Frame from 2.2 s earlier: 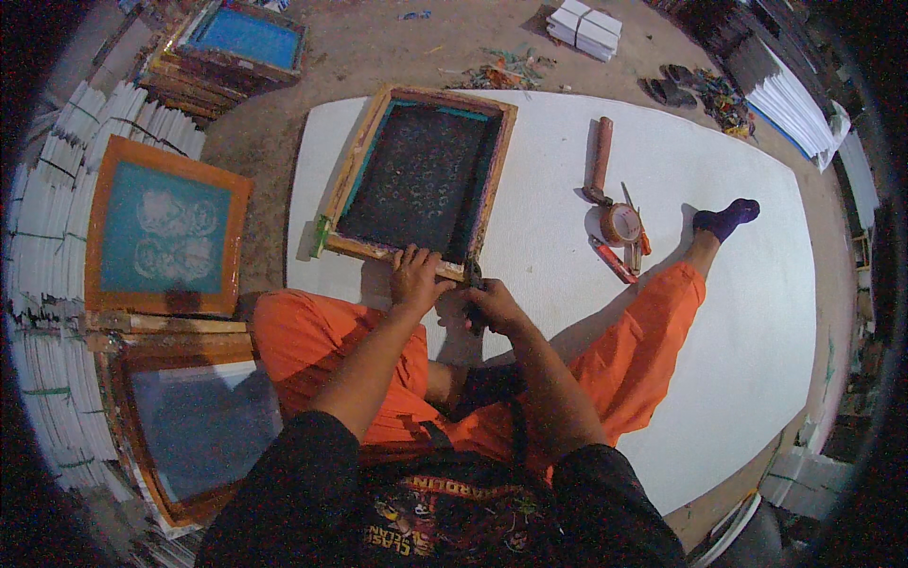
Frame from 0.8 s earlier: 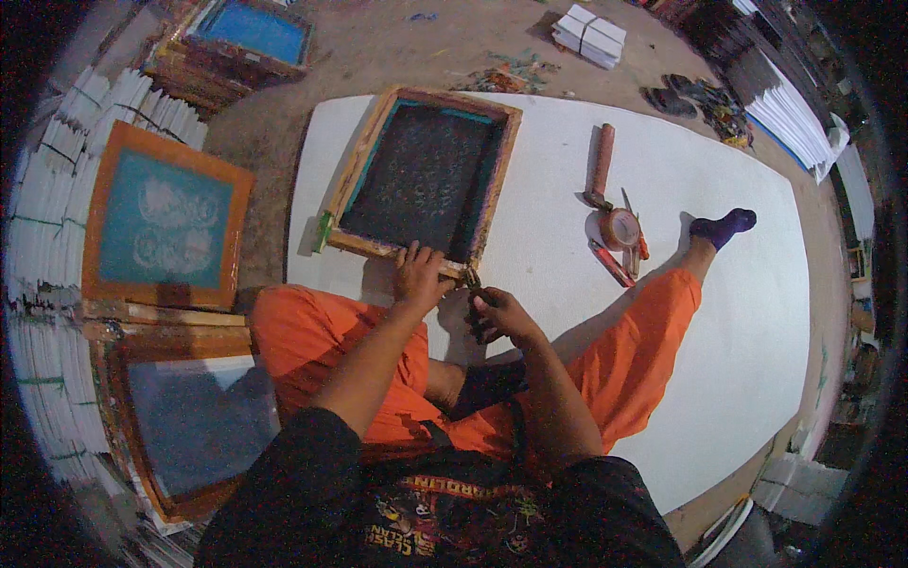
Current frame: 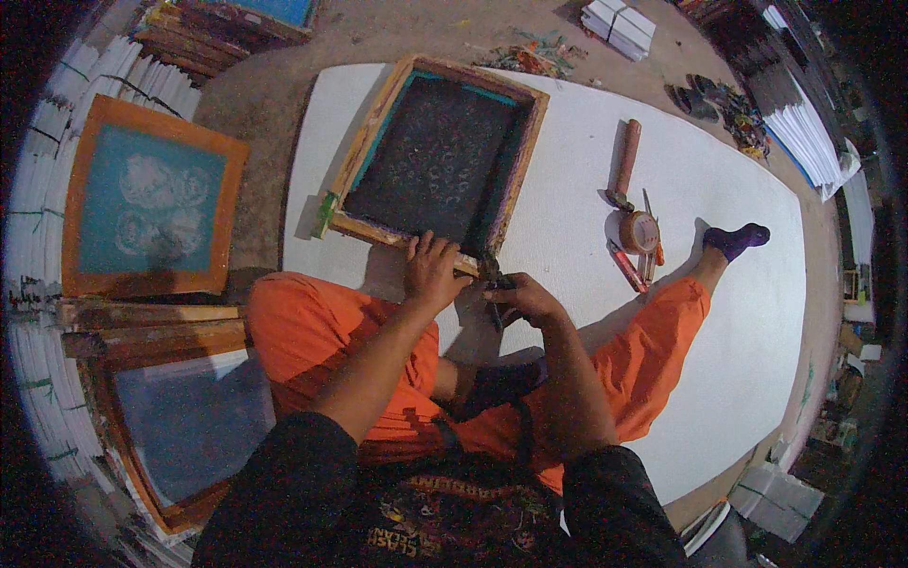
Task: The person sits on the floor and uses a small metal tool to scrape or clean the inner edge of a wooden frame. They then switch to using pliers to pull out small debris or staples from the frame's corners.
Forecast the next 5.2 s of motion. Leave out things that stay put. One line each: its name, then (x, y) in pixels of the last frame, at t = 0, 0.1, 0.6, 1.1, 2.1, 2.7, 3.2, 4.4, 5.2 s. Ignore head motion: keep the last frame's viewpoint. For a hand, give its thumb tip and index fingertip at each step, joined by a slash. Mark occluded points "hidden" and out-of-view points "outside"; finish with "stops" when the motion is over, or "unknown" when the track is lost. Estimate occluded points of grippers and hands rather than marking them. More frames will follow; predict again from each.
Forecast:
black pliers: (495, 290) (497, 291) (472, 296) (481, 283) (504, 279) (495, 273) (501, 298) (509, 280) (515, 303)
left hand: (465, 280)/(456, 245) (466, 279)/(456, 244) (455, 274)/(452, 245) (455, 273)/(452, 244) (459, 275)/(452, 243) (458, 274)/(450, 242) (461, 275)/(452, 242) (459, 276)/(451, 244) (486, 302)/(485, 263)
right hand: (488, 288)/(486, 291) (488, 290)/(486, 290) (467, 283)/(458, 289) (468, 287)/(471, 284) (488, 284)/(494, 286) (493, 280)/(500, 270) (494, 293)/(492, 300) (501, 292)/(511, 287) (502, 298)/(500, 301)

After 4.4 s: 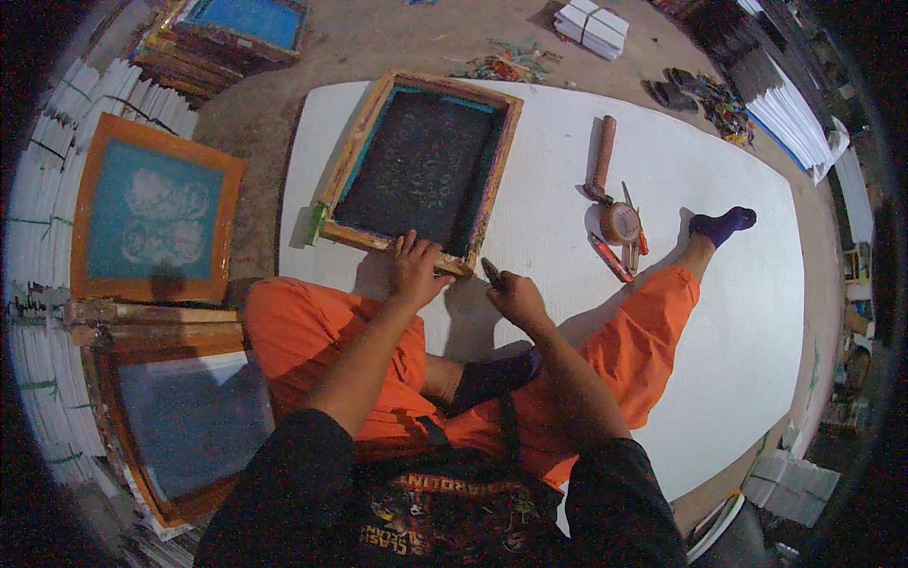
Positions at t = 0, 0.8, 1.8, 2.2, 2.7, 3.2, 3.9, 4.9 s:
black pliers: (495, 278) (508, 302) (496, 302) (491, 298) (541, 277) stops
claw hammer with reddish handle: (602, 160) (602, 160) (602, 160) (602, 160) (602, 160) (583, 180) (540, 193) (512, 291)
left hand: (447, 278)/(439, 248) (475, 301)/(471, 263) (467, 283)/(461, 260) (461, 279)/(453, 270) (460, 280)/(447, 255) (458, 288)/(449, 257) (462, 293)/(466, 261) (452, 295)/(451, 268)
right hand: (489, 291)/(499, 287) (490, 297)/(489, 301) (481, 302)/(481, 298) (479, 299)/(480, 296) (558, 235)/(571, 220) (557, 207)/(556, 186) (533, 198)/(540, 187) (488, 279)/(491, 242)

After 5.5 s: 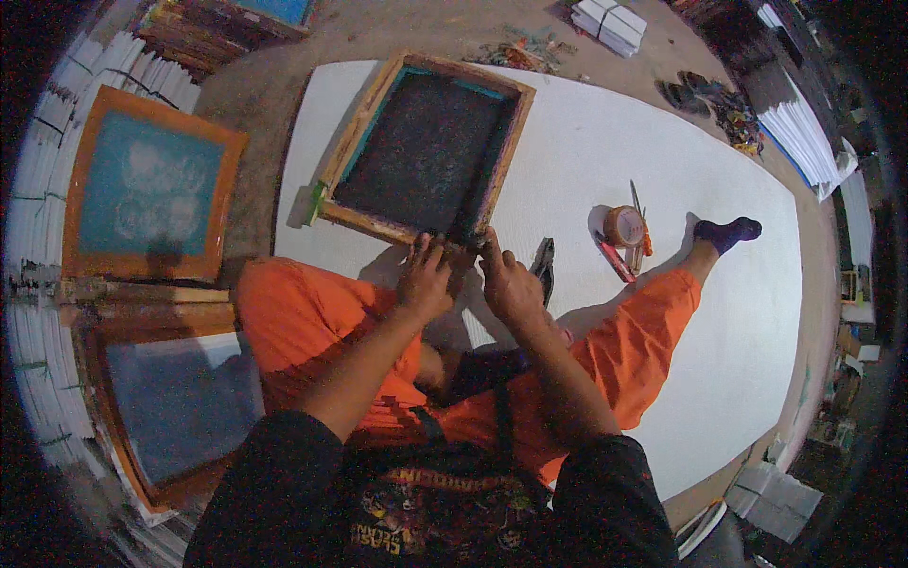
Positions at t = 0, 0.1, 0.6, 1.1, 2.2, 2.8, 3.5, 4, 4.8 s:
black pliers: (545, 268) (545, 268) (545, 268) (545, 268) (545, 268) (540, 261) (549, 269) (543, 268) (471, 289)
claw hammer with reddish handle: (514, 283) (515, 276) (516, 284) (547, 240) (583, 192) stops
left hand: (449, 281)/(450, 254) (449, 281)/(450, 254) (445, 284)/(448, 253) (461, 286)/(453, 257) (462, 226)/(458, 221) (472, 176)/(479, 167) (499, 243)/(493, 238) (471, 255)/(462, 246) (444, 278)/(437, 246)
right hand: (490, 269)/(494, 230) (491, 266)/(497, 226) (489, 267)/(492, 231) (538, 238)/(535, 205) (548, 234)/(547, 215) (532, 260)/(536, 239) (537, 266)/(556, 269) (520, 279)/(542, 274) (464, 287)/(460, 285)

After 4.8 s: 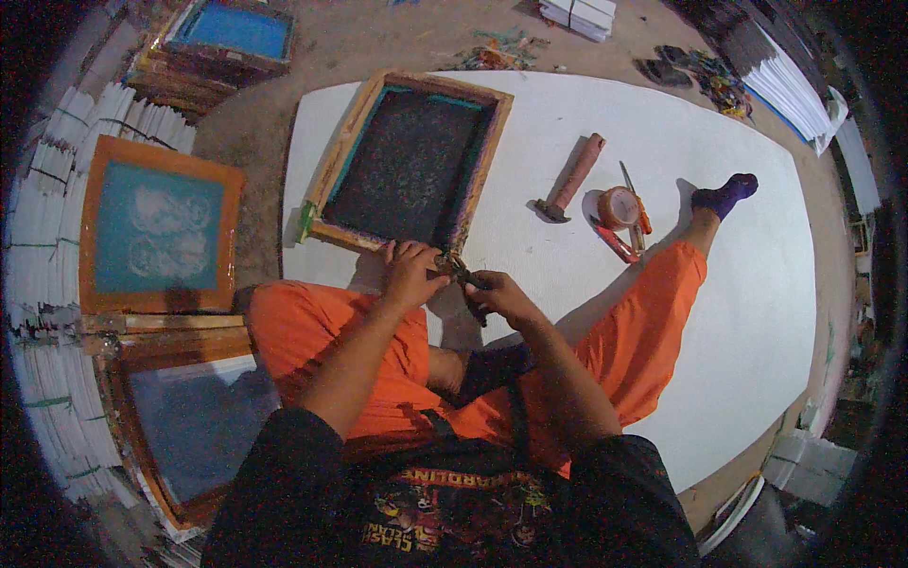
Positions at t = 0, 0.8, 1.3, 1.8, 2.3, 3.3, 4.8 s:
black pliers: (468, 287) (470, 274) (464, 265) (480, 283) (479, 282) (474, 285) (471, 264)
left hand: (448, 282)/(437, 253) (448, 287)/(434, 259) (448, 285)/(437, 258) (446, 282)/(438, 256) (448, 263)/(445, 253) (436, 247)/(435, 253) (435, 255)/(431, 252)
right hand: (467, 288)/(464, 288) (465, 285)/(466, 279) (476, 283)/(479, 271) (473, 285)/(481, 290) (474, 284)/(480, 293) (466, 284)/(474, 297) (475, 277)/(491, 278)

